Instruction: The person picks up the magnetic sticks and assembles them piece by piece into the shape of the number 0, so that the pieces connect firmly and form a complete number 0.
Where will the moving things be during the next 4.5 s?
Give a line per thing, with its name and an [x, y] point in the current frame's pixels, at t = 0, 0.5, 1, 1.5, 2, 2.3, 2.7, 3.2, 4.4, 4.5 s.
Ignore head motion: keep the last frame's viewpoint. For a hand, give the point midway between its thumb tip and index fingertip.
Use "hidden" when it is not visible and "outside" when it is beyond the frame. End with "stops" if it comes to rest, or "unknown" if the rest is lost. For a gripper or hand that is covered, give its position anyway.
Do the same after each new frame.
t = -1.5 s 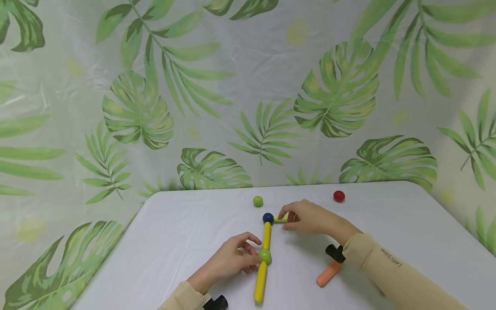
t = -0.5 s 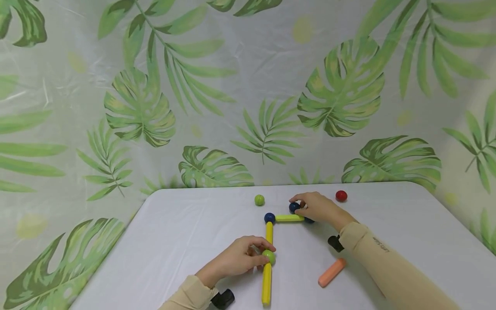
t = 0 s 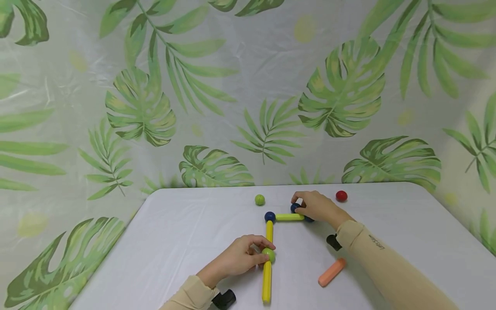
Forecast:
dark blue magnetic ball: [296, 208] [297, 205] [295, 212] [286, 247] [280, 291] [279, 303] [277, 309] stops
right hand: [297, 208] [298, 205] [297, 212] [287, 248] [282, 290] [280, 303] [280, 307] stops

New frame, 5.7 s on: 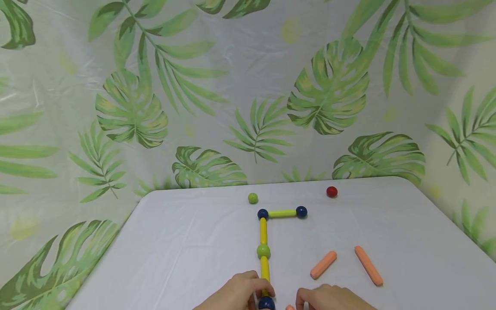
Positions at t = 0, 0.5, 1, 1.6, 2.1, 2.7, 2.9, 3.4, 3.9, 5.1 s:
orange magnetic stick: [291, 307] hidden hidden [301, 307] [300, 304] [297, 306] stops
orange magnetic stick: [323, 265] [323, 265] [323, 265] [323, 265] [323, 265] [323, 265] [323, 265] [323, 265] [323, 265] [326, 240]

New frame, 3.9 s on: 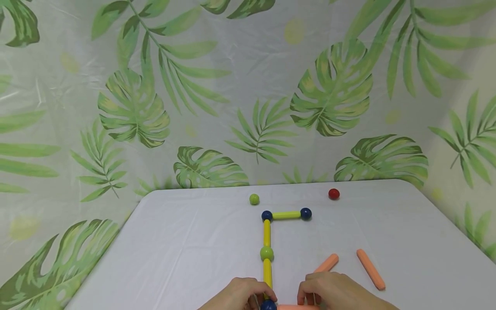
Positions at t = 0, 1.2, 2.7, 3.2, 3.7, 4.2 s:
orange magnetic stick: [326, 266] [329, 242] [348, 233] stops
right hand: outside [330, 244] [336, 195] [333, 196] [333, 199] [332, 203]

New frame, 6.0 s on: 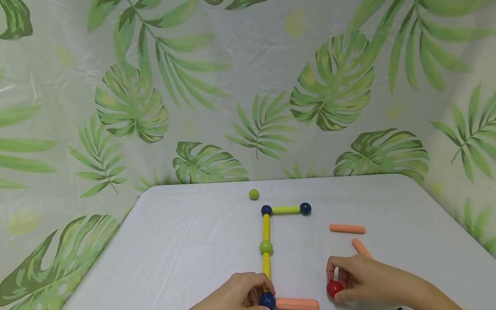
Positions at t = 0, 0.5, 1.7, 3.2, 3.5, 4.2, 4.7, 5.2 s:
red magnetic ball: [335, 289] [332, 297] [327, 301] stops
orange magnetic stick: [363, 251] [363, 251] [363, 251] [363, 251] [363, 251] [366, 257] [363, 258] [351, 256]
left hand: [276, 301] [276, 301] [276, 301] [291, 297] [298, 302] stops
right hand: [335, 288] [333, 295] [328, 298] [363, 257] [372, 250] [369, 250] [366, 258] [354, 255]

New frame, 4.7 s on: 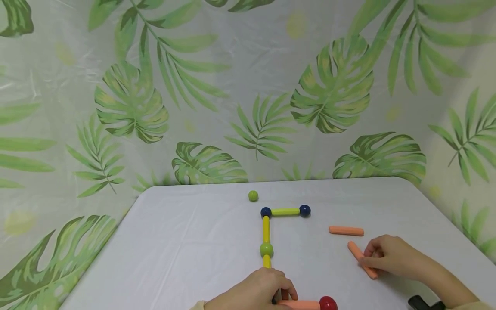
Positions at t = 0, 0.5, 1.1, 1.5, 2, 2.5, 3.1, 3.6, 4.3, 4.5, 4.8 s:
orange magnetic stick: [363, 260] [351, 258] [330, 267] [324, 270] [322, 272] stops
left hand: [294, 305] [294, 304] [294, 304] [295, 304] [295, 304] [295, 304] [296, 295] [270, 225] [255, 190] stops
right hand: [365, 259] [354, 257] [333, 266] [327, 270] [327, 272] [326, 274] stops

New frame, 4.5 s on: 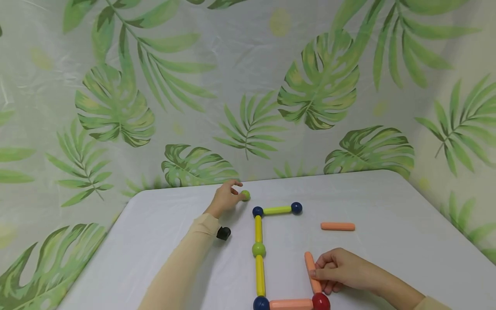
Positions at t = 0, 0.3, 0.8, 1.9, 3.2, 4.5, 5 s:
green magnetic ball: [246, 195] [245, 195] [245, 194] [242, 194] [289, 222] [303, 244] [306, 245]
left hand: [248, 190] [249, 191] [249, 193] [248, 192] [293, 221] [305, 242] [308, 245]

